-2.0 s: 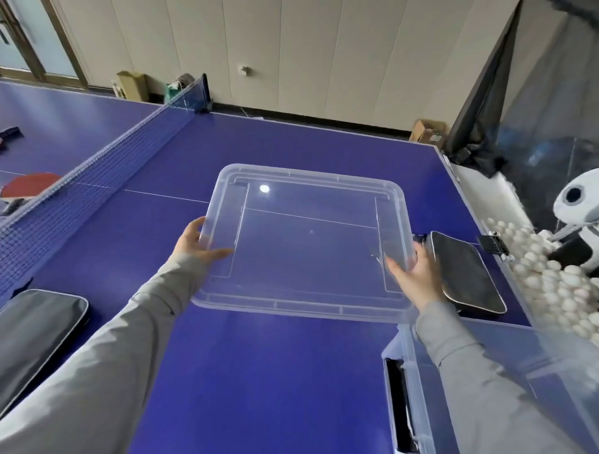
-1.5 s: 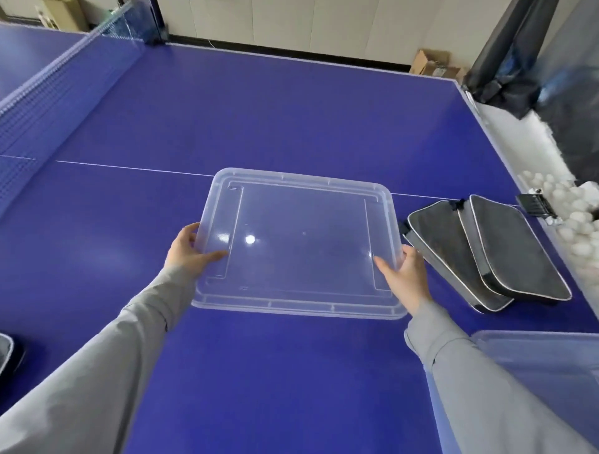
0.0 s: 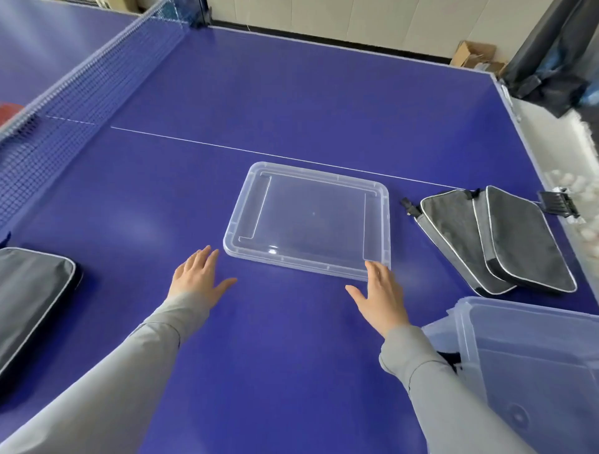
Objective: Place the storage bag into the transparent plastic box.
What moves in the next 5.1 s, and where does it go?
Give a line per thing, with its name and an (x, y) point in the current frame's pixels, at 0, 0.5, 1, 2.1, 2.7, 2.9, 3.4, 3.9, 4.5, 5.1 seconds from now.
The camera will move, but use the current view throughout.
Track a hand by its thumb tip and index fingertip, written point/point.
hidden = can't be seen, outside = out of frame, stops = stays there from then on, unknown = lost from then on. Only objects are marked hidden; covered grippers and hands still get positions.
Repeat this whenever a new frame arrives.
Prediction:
gray zippered racket bag: (23, 300) (23, 300) (23, 300) (40, 326) (67, 289) (107, 276) (272, 418) outside outside (594, 440)
left hand: (235, 274)/(214, 245) (168, 356)/(143, 317) outside outside outside/(12, 290) (25, 294)/(80, 291) outside/(207, 418) outside/(394, 381) outside/(552, 378) (551, 451)/(485, 391)
right hand: (349, 282)/(367, 259) (298, 351)/(317, 313) (136, 354)/(176, 324) (10, 328)/(55, 314) (55, 298)/(109, 281) (94, 339)/(140, 325) outside outside outside outside

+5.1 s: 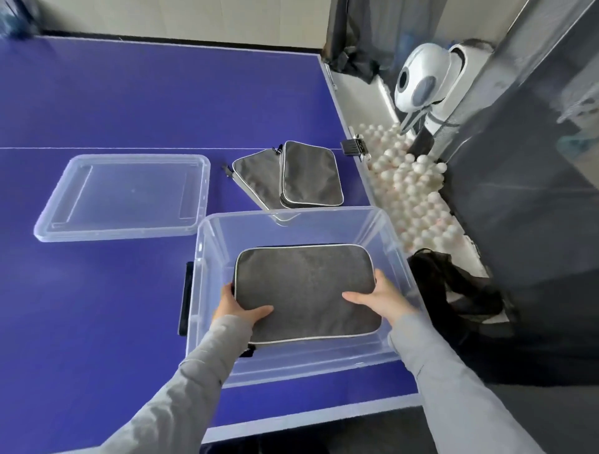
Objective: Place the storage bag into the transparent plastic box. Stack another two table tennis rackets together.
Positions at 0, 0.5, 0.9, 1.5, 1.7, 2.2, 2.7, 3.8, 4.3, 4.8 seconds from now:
gray zippered racket bag: (307, 292) (302, 303) (301, 306) (298, 307) (298, 307) (298, 307) (298, 307) hidden hidden hidden
left hand: (273, 307)/(240, 284) (268, 318)/(238, 308) (268, 319)/(236, 307) (273, 302)/(237, 277) (275, 289)/(247, 260) (201, 263)/(165, 234) outside outside outside unknown
right hand: (340, 295)/(358, 278) (330, 304)/(352, 290) (330, 307)/(355, 291) (335, 294)/(355, 276) (335, 274)/(345, 257) (252, 246)/(259, 219) (39, 354)/(44, 317) outside outside outside

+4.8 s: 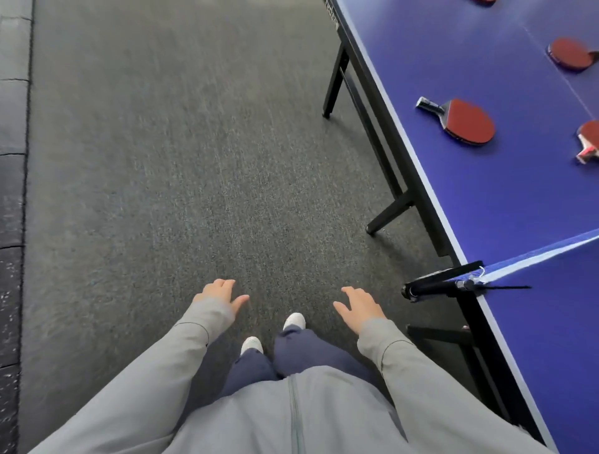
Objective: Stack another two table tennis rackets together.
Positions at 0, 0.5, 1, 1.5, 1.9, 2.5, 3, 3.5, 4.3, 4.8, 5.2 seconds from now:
red racket with gray-black handle: (464, 121) (464, 121) (464, 121) (464, 121) (463, 120) (495, 112) (507, 89) (503, 85) (478, 113) (468, 103) (469, 100)
red racket with red-black handle: (591, 139) (591, 139) (591, 139) (591, 139) (591, 139) (591, 139) outside outside (508, 131) (486, 118) (483, 119)
left hand: (247, 292)/(231, 277) (283, 211)/(269, 202) (353, 154)/(348, 143) (418, 105)/(422, 95) (434, 116)/(434, 105) (467, 113)/(463, 109) (482, 101)/(478, 97) (478, 98)/(475, 94) (451, 127)/(452, 126) (446, 122)/(452, 126) (451, 121)/(453, 121)
right hand: (335, 300)/(343, 288) (359, 232)/(366, 231) (394, 200)/(399, 206) (431, 171)/(436, 182) (472, 159)/(477, 169) (552, 155)/(559, 163) (579, 150)/(591, 165) (578, 137)/(582, 144) (471, 132)/(474, 140) (451, 120)/(455, 126) (450, 119)/(452, 130)

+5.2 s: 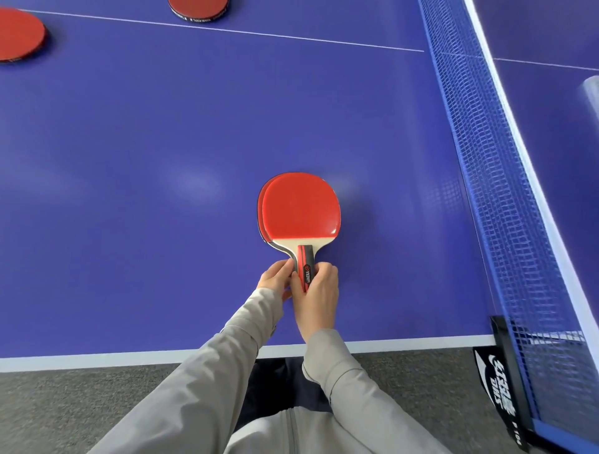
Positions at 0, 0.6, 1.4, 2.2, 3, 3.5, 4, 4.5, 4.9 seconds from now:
red racket with gray-black handle: (262, 215) (259, 213) hidden hidden hidden hidden outside (580, 234) (567, 227)
red racket with red-black handle: (300, 211) (298, 211) (387, 285) outside outside outside outside (583, 221) (570, 220)
left hand: (293, 262)/(299, 269) (310, 258)/(297, 270) (368, 357)/(343, 346) outside outside outside outside (582, 261)/(566, 273) (562, 264)/(559, 278)
right hand: (294, 270)/(310, 272) (307, 305)/(330, 277) (415, 411)/(433, 390) outside outside outside outside outside outside

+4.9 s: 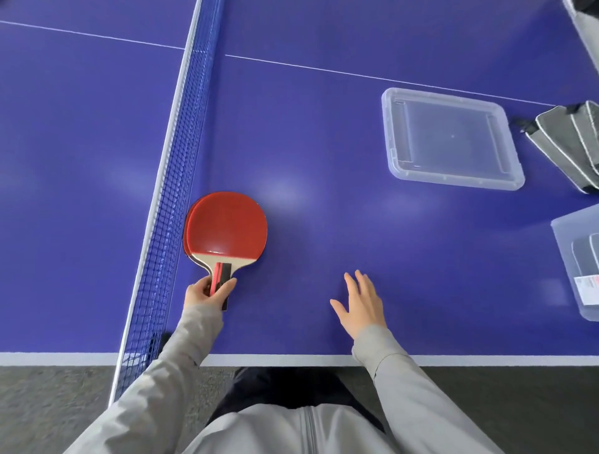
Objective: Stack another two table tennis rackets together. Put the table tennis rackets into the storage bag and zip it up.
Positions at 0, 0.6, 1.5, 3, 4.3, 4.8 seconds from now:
gray zippered racket bag: (590, 131) (590, 131) (590, 131) (590, 131) outside outside
left hand: (235, 279)/(225, 294) (230, 281)/(220, 284) (280, 289)/(252, 258) outside outside outside
right hand: (334, 296)/(349, 271) (332, 303)/(346, 272) (391, 307)/(408, 279) outside outside outside

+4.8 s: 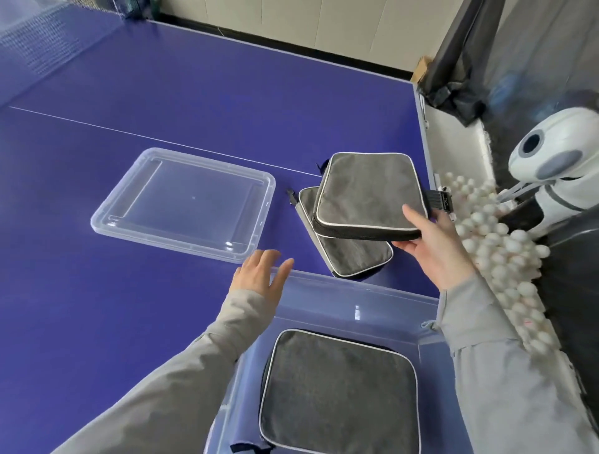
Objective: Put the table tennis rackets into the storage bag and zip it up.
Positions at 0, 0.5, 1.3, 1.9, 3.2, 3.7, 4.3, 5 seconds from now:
gray zippered racket bag: (370, 195) outside outside outside outside outside outside outside
left hand: (291, 258)/(279, 258) outside outside outside outside outside outside outside
right hand: (401, 205)/(405, 204) (3, 356)/(31, 308) outside outside outside outside outside outside

